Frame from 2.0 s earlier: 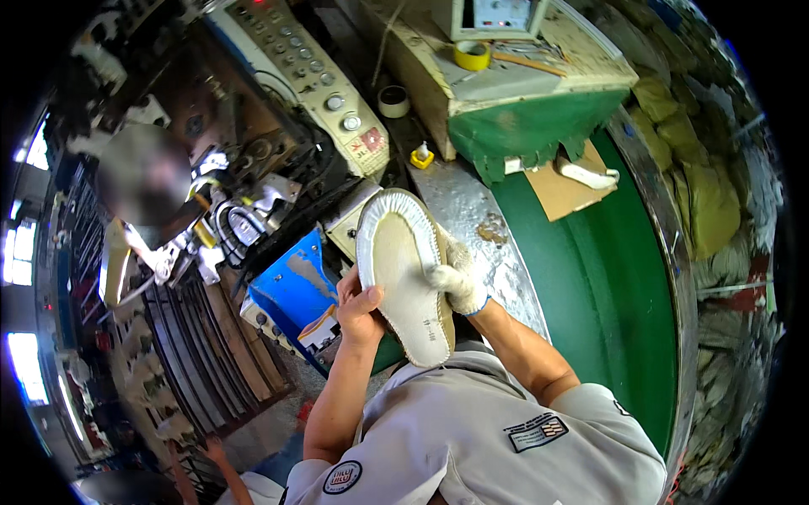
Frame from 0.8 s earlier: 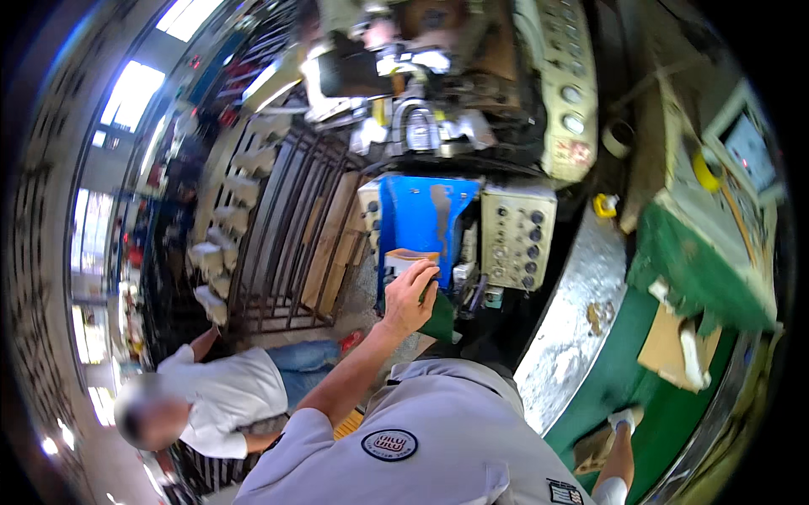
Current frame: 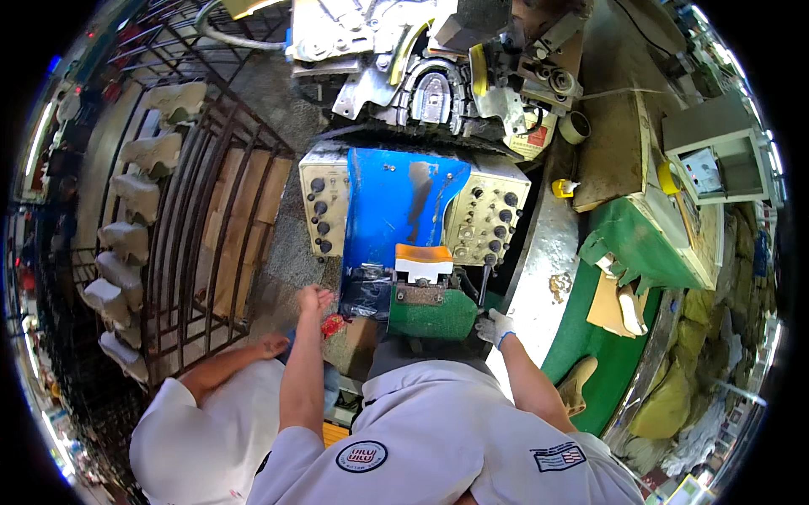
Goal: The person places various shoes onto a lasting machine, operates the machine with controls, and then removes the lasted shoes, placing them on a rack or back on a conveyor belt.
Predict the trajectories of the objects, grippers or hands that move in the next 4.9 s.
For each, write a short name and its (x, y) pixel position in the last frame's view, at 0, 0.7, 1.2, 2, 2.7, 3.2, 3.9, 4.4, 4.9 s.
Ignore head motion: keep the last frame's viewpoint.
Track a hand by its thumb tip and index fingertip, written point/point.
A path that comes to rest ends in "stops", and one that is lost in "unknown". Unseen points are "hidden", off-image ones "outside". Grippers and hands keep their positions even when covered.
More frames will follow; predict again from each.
tan suede boot: (628, 309) (628, 309) (628, 309) (628, 309) (620, 307) (655, 349) (488, 256) (453, 221) (432, 166)
left hand: (311, 284)/(316, 287) (284, 263)/(301, 275) (290, 258)/(302, 269) (306, 234)/(312, 233) (357, 243)/(349, 235) (369, 239)/(359, 238) (441, 169)/(441, 171) (375, 119)/(391, 135) (396, 144)/(394, 136)
right hand: (488, 306)/(480, 314) (502, 275)/(483, 271) (513, 262)/(489, 273) (571, 313)/(565, 316) (619, 297)/(614, 300) (642, 361)/(644, 342) (499, 251)/(475, 241) (469, 214)/(447, 203) (457, 159)/(442, 150)

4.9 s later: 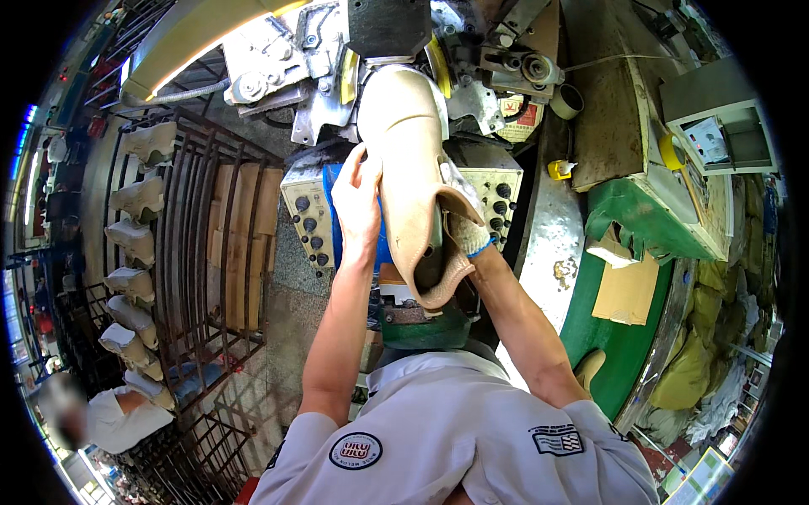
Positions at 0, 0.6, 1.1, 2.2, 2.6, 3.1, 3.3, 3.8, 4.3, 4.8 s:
tan suede boot: (412, 183) (400, 172) (393, 174) (400, 175) (389, 185) (420, 195) (370, 208) (391, 178) (408, 172) (384, 233)
tan suede boot: (612, 246) (612, 246) (612, 246) (612, 246) (612, 246) (612, 246) (599, 245) (606, 261) (577, 295) (454, 250)
left hand: (374, 157)/(374, 146) (366, 156)/(394, 160) (361, 168)/(386, 169) (373, 170)/(400, 173) (348, 176)/(365, 174) (425, 224)/(383, 196) (395, 227)/(367, 202) (396, 229)/(360, 210) (421, 226)/(393, 197) (357, 229)/(344, 188)
right hand: (444, 167)/(429, 154) (432, 162)/(424, 144) (425, 143)/(432, 124) (434, 151)/(419, 166) (472, 188)/(462, 178) (582, 301)/(574, 302) (594, 265)/(587, 269) (604, 262)/(596, 255) (588, 312)/(566, 283) (491, 231)/(464, 215)

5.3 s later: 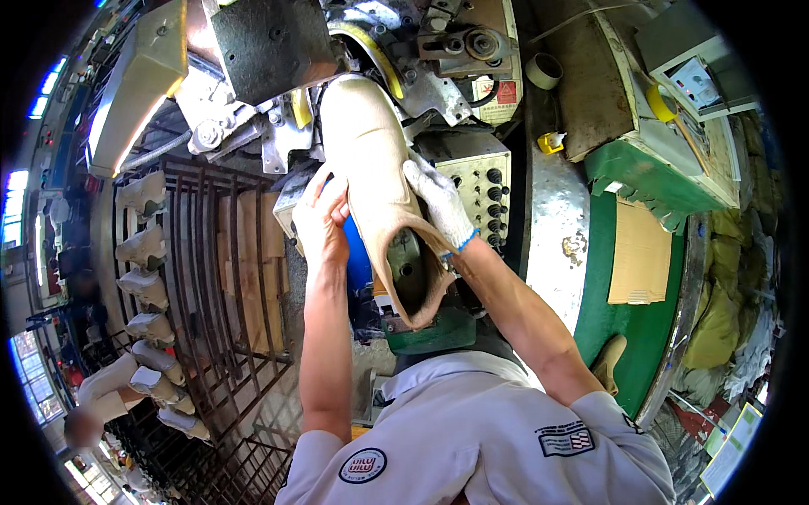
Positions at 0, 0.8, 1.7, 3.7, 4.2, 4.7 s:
tan suede boot: (382, 196) (384, 189) (410, 200) (327, 201) (612, 300) (617, 297)
left hand: (342, 180)/(337, 162) (345, 181)/(372, 185) (404, 279)/(400, 277) (348, 240)/(331, 216) (584, 324)/(585, 286) (426, 292)/(416, 275)
right hand: (406, 163)/(395, 152) (403, 157)/(387, 161) (523, 234)/(512, 218) (614, 337)/(611, 345) (632, 293)/(617, 277) (627, 286)/(633, 291)

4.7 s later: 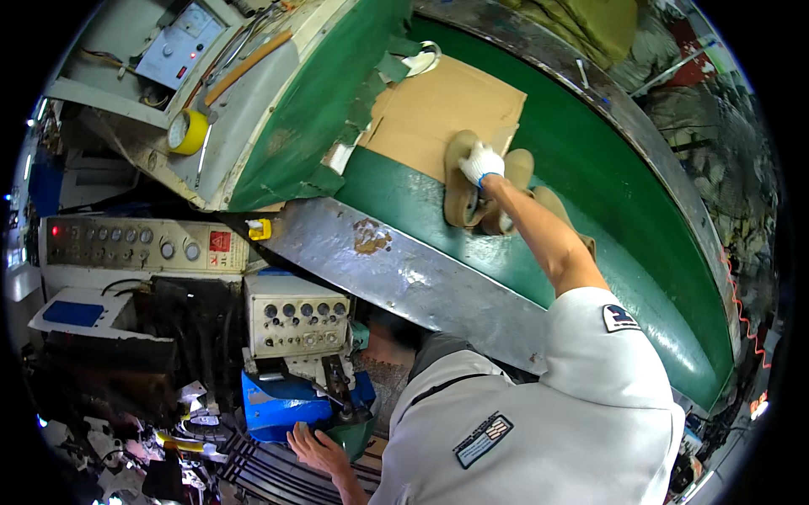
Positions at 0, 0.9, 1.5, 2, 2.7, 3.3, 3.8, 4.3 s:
tan suede boot: (338, 157) (347, 236) (276, 437) (236, 442) (239, 437) (238, 435) (238, 433) (244, 432)
left hand: (314, 432)/(304, 428) (314, 423)/(307, 421) (251, 432)/(251, 424) (233, 445)/(229, 436) (248, 431)/(247, 415) stops
right hand: (457, 158)/(470, 145) (370, 224)/(357, 223) (264, 416)/(262, 403) (221, 422)/(222, 412) (221, 421)/(224, 414) (219, 415)/(214, 397) (223, 412)/(222, 397) (232, 409)/(243, 406)

